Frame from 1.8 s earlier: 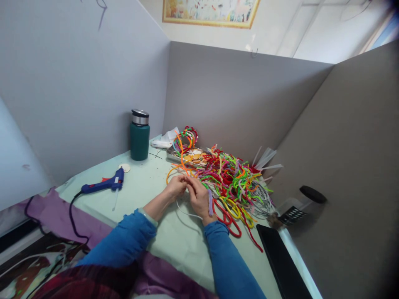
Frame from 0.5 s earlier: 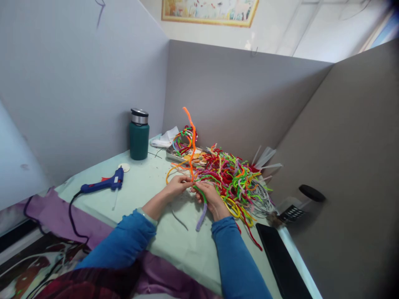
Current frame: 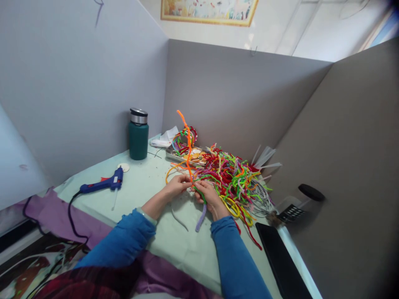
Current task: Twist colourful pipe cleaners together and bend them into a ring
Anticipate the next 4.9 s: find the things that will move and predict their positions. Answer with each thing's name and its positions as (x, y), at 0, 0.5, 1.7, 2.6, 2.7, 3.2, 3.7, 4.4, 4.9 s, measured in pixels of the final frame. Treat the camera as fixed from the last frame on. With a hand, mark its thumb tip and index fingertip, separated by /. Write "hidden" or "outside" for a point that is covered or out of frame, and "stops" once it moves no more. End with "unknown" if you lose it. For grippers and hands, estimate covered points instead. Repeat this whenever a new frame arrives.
orange pipe cleaner: (190, 143) (168, 164) (168, 217) (174, 225) (160, 214) (155, 215) (153, 213) stops
left hand: (196, 183)/(191, 184) (195, 184)/(191, 183) (192, 189)/(190, 187) (195, 188)/(190, 183) (195, 187)/(190, 183) (193, 188)/(191, 189) (194, 188)/(192, 188) (190, 189)/(191, 188) (191, 190)/(191, 189)

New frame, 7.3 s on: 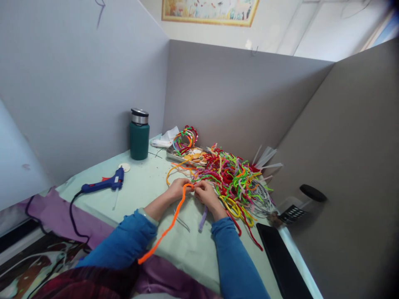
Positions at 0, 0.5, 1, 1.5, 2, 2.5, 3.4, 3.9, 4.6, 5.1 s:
orange pipe cleaner: (173, 222) (171, 227) (189, 223) (204, 153) (219, 160) (214, 162) (200, 163) (206, 167) (212, 174) (214, 175)
headband partly wrapped in purple and green: (193, 187) (192, 187) (192, 187) (191, 186) (192, 186) (191, 186) (191, 186) (192, 186) (194, 178) (194, 178)
left hand: (192, 189)/(193, 189) (192, 190)/(193, 191) (193, 188)/(192, 189) (198, 185)/(191, 184) (193, 187)/(194, 185) (194, 186)/(194, 185) (196, 185)/(192, 186) (192, 188)/(195, 187) (195, 177)/(193, 179) (195, 178)/(194, 179)
right hand: (196, 190)/(195, 188) (196, 190)/(195, 190) (195, 190)/(194, 189) (193, 190)/(193, 190) (196, 188)/(196, 188) (195, 188)/(196, 188) (194, 189)/(194, 189) (195, 187)/(197, 186) (198, 180)/(195, 181) (199, 180)/(198, 180)

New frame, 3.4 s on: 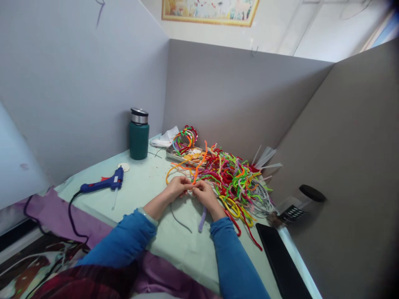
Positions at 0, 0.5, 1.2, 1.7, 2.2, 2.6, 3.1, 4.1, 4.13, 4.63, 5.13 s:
orange pipe cleaner: (200, 163) (206, 167) (212, 174) (214, 176) (213, 176) (213, 175) (213, 178) (213, 181) (213, 181) (208, 176) (210, 191)
headband partly wrapped in purple and green: (191, 186) (192, 186) (193, 178) (194, 178) (193, 179) (193, 178) (193, 177) (193, 176) (193, 176) (190, 174) (188, 172)
left hand: (196, 185)/(191, 186) (192, 188)/(195, 187) (194, 177)/(192, 179) (195, 178)/(193, 179) (194, 179)/(192, 181) (194, 179)/(192, 180) (193, 176)/(191, 178) (193, 179)/(191, 176) (193, 179)/(191, 176) (189, 175)/(188, 177) (185, 174)/(182, 176)
right hand: (194, 189)/(194, 189) (195, 187)/(196, 186) (198, 180)/(195, 181) (199, 180)/(198, 180) (200, 180)/(199, 181) (199, 182)/(199, 182) (195, 182)/(192, 184) (197, 180)/(194, 186) (197, 180)/(194, 186) (200, 182)/(200, 178) (194, 185)/(192, 181)

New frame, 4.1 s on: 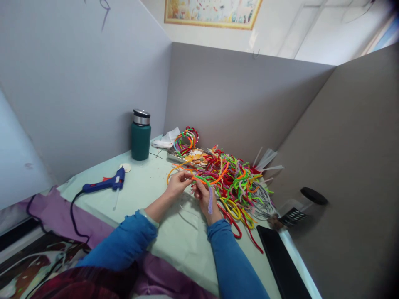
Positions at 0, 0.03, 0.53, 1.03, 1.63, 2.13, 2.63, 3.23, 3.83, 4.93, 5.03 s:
orange pipe cleaner: (214, 183) (214, 183) (209, 178) (211, 192) (199, 219) (203, 157) (219, 156) (223, 219) (233, 185) (227, 175) (229, 186)
headband partly wrapped in purple and green: (194, 177) (194, 177) (191, 175) (189, 173) (192, 184) (194, 192) (196, 190) (193, 186) stops
left hand: (194, 180)/(192, 177) (194, 180)/(192, 177) (190, 177)/(189, 178) (186, 176)/(183, 177) (194, 184)/(190, 187) (199, 193)/(196, 195) (199, 190)/(197, 195) (196, 184)/(193, 185) (198, 186)/(193, 188) (196, 188)/(192, 190) (195, 188)/(192, 190)
right hand: (198, 181)/(195, 187) (198, 181)/(195, 187) (201, 183)/(201, 180) (195, 186)/(193, 183) (198, 183)/(197, 179) (198, 182)/(199, 185) (201, 180)/(200, 183) (196, 186)/(196, 188) (196, 184)/(197, 186) (194, 191)/(193, 191) (194, 191)/(193, 192)

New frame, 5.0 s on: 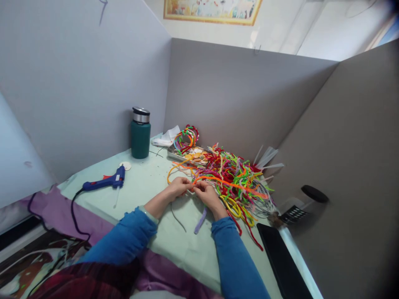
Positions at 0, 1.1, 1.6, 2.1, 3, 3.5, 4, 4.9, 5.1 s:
orange pipe cleaner: (229, 184) (229, 171) (163, 196) (197, 226) (184, 170) (200, 218) (180, 214) (190, 223) (188, 225)

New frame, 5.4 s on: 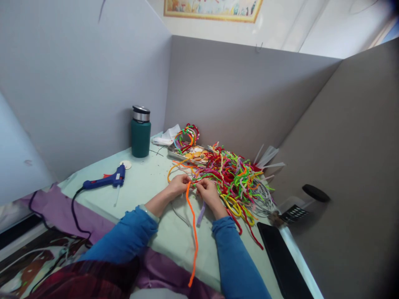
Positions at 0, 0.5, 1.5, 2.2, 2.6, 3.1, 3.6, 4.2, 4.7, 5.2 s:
orange pipe cleaner: (195, 229) (194, 228) (194, 231) (192, 229) (189, 228) (192, 230) (193, 231) (190, 231) (185, 227) (201, 225)

